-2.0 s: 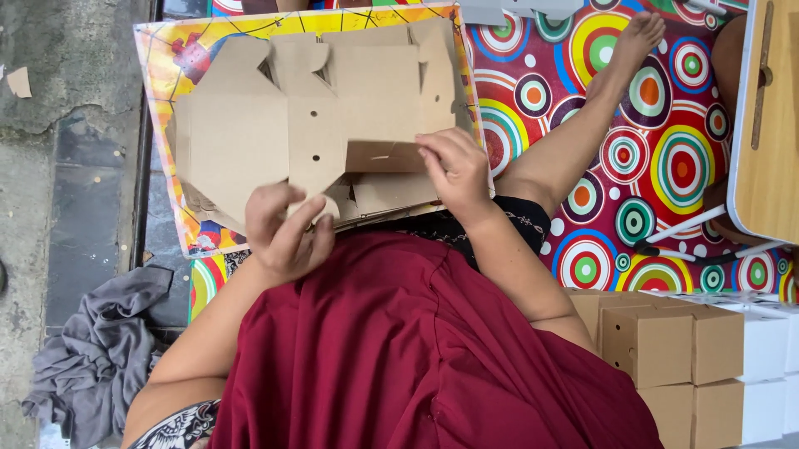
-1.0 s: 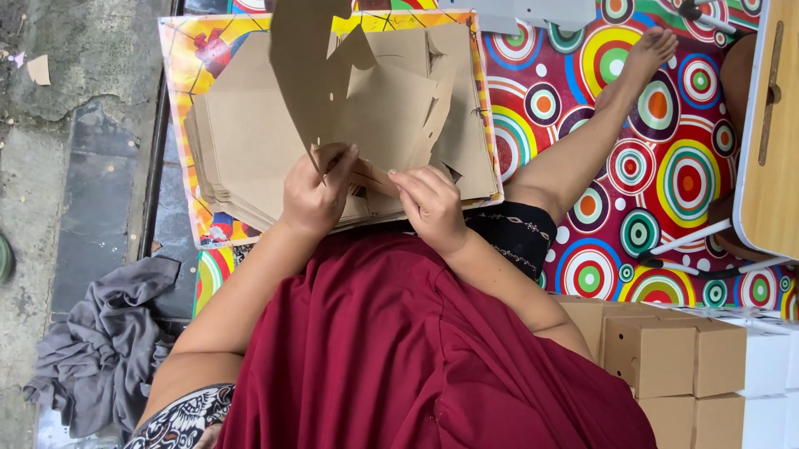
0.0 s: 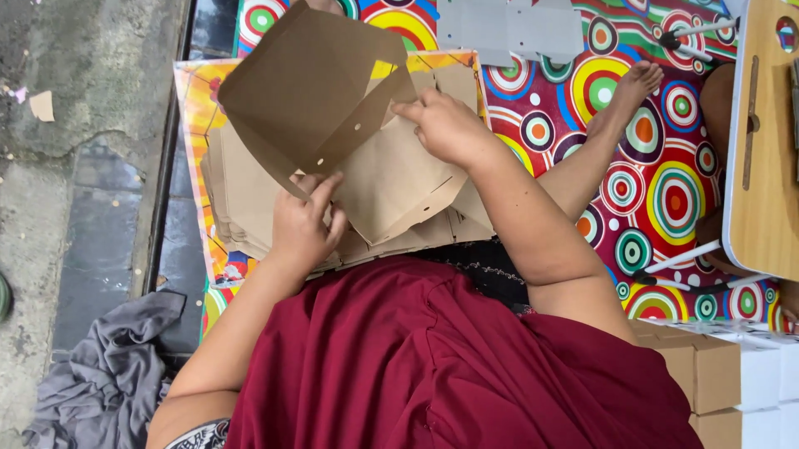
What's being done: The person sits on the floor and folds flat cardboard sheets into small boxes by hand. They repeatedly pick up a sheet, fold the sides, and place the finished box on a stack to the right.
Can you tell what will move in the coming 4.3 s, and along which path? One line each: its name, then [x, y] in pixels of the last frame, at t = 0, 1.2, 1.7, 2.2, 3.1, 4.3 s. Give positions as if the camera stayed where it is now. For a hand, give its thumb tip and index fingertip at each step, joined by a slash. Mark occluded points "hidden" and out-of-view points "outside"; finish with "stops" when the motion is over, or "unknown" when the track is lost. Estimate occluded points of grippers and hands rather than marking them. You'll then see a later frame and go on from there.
brown cardboard box blank: [350, 137] [379, 139] [380, 145] [390, 152] stops
left hand: [334, 199]/[341, 179] [399, 211]/[384, 169] [389, 208]/[391, 175] [434, 235]/[432, 172] [437, 236]/[426, 177] [436, 241]/[428, 179]
right hand: [419, 130]/[399, 112] [458, 175]/[444, 147] [474, 185]/[465, 156] [449, 208]/[433, 180] [473, 202]/[488, 176] [450, 134]/[450, 117]

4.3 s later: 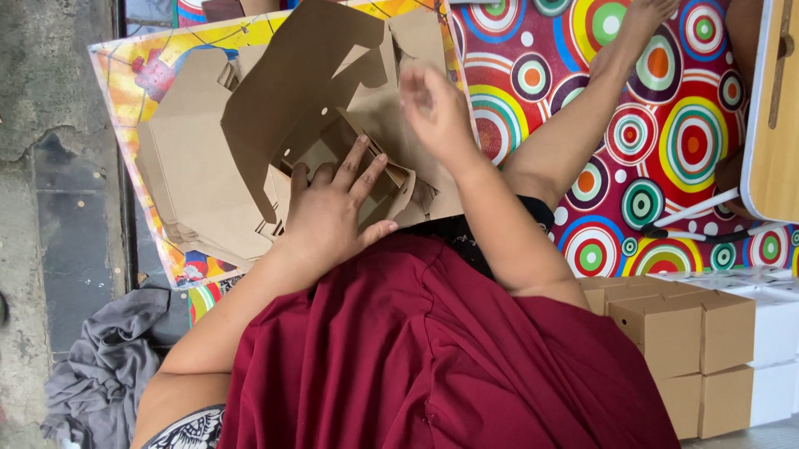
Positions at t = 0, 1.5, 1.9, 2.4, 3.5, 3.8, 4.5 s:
brown cardboard box blank: [327, 135] [325, 141] [335, 149] [321, 151] [328, 160] stops
left hand: [397, 226]/[382, 157] [389, 222]/[369, 159] [344, 273]/[337, 258] [267, 202]/[253, 197] [287, 199]/[261, 148] [312, 238]/[270, 159] [315, 229]/[290, 172]
right hand: [404, 99]/[400, 80] [382, 138]/[381, 140] [394, 128]/[401, 137] [394, 95]/[397, 100] [379, 163]/[362, 111] [382, 210]/[365, 111] [378, 203]/[367, 133]

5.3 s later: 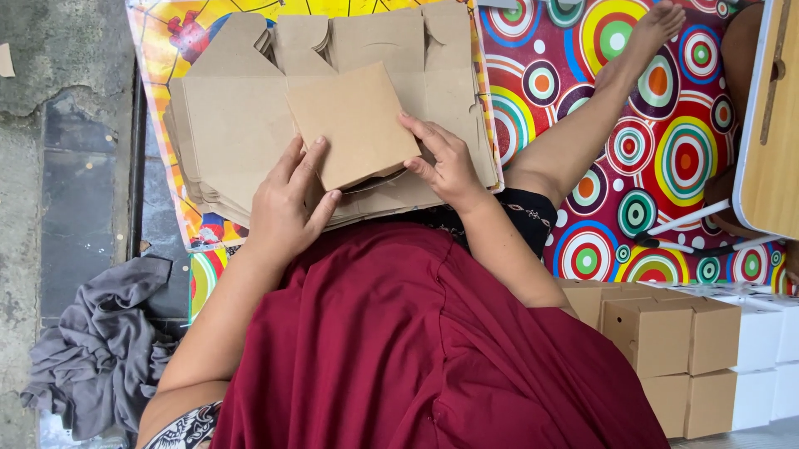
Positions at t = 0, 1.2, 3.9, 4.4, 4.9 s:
brown cardboard box blank: [353, 128] [346, 115] [748, 412] [749, 417] [772, 421]
left hand: [336, 192]/[324, 140] [375, 170]/[379, 162] unknown
right hand: [404, 163]/[401, 114] [408, 157]/[402, 155] [788, 396]/[794, 447] [743, 413]/[795, 440] outside

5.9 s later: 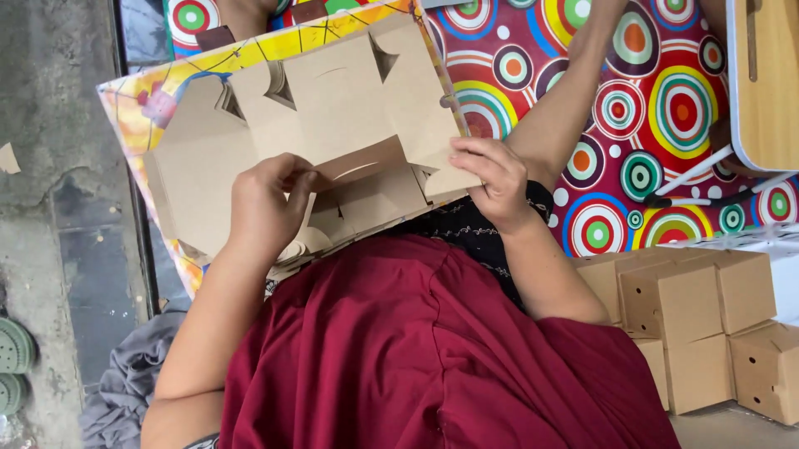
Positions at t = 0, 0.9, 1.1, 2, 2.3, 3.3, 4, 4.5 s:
brown cardboard box blank: [318, 143] [331, 99] [329, 109] [313, 122] [293, 131] [324, 98] [346, 105] [337, 105]
left hand: [311, 175]/[317, 175] [352, 139]/[358, 138] [353, 144]/[358, 144] [245, 204]/[217, 179] [216, 195]/[211, 178] [266, 133]/[271, 130] [298, 163]/[306, 150] [299, 173]/[288, 165]
right hand: [454, 163]/[448, 160] [436, 121]/[438, 115] [420, 132]/[416, 129] [422, 152]/[414, 155] [387, 186]/[380, 189] [352, 169]/[347, 168] [326, 168]/[328, 168] [354, 68]/[330, 44]

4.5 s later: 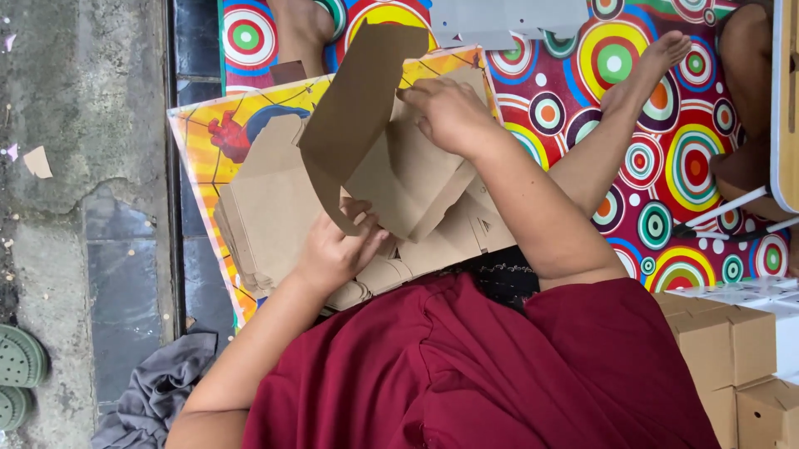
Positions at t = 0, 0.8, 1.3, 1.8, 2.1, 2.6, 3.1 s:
left hand: [381, 229]/[372, 220] [344, 211]/[372, 188] [388, 209]/[386, 176] [429, 227]/[413, 169] stops
right hand: [425, 122]/[404, 97] [424, 136]/[406, 100] [424, 150]/[406, 111] [443, 170]/[441, 126] [462, 175]/[487, 131] [451, 181]/[454, 178] [459, 191]/[459, 195]

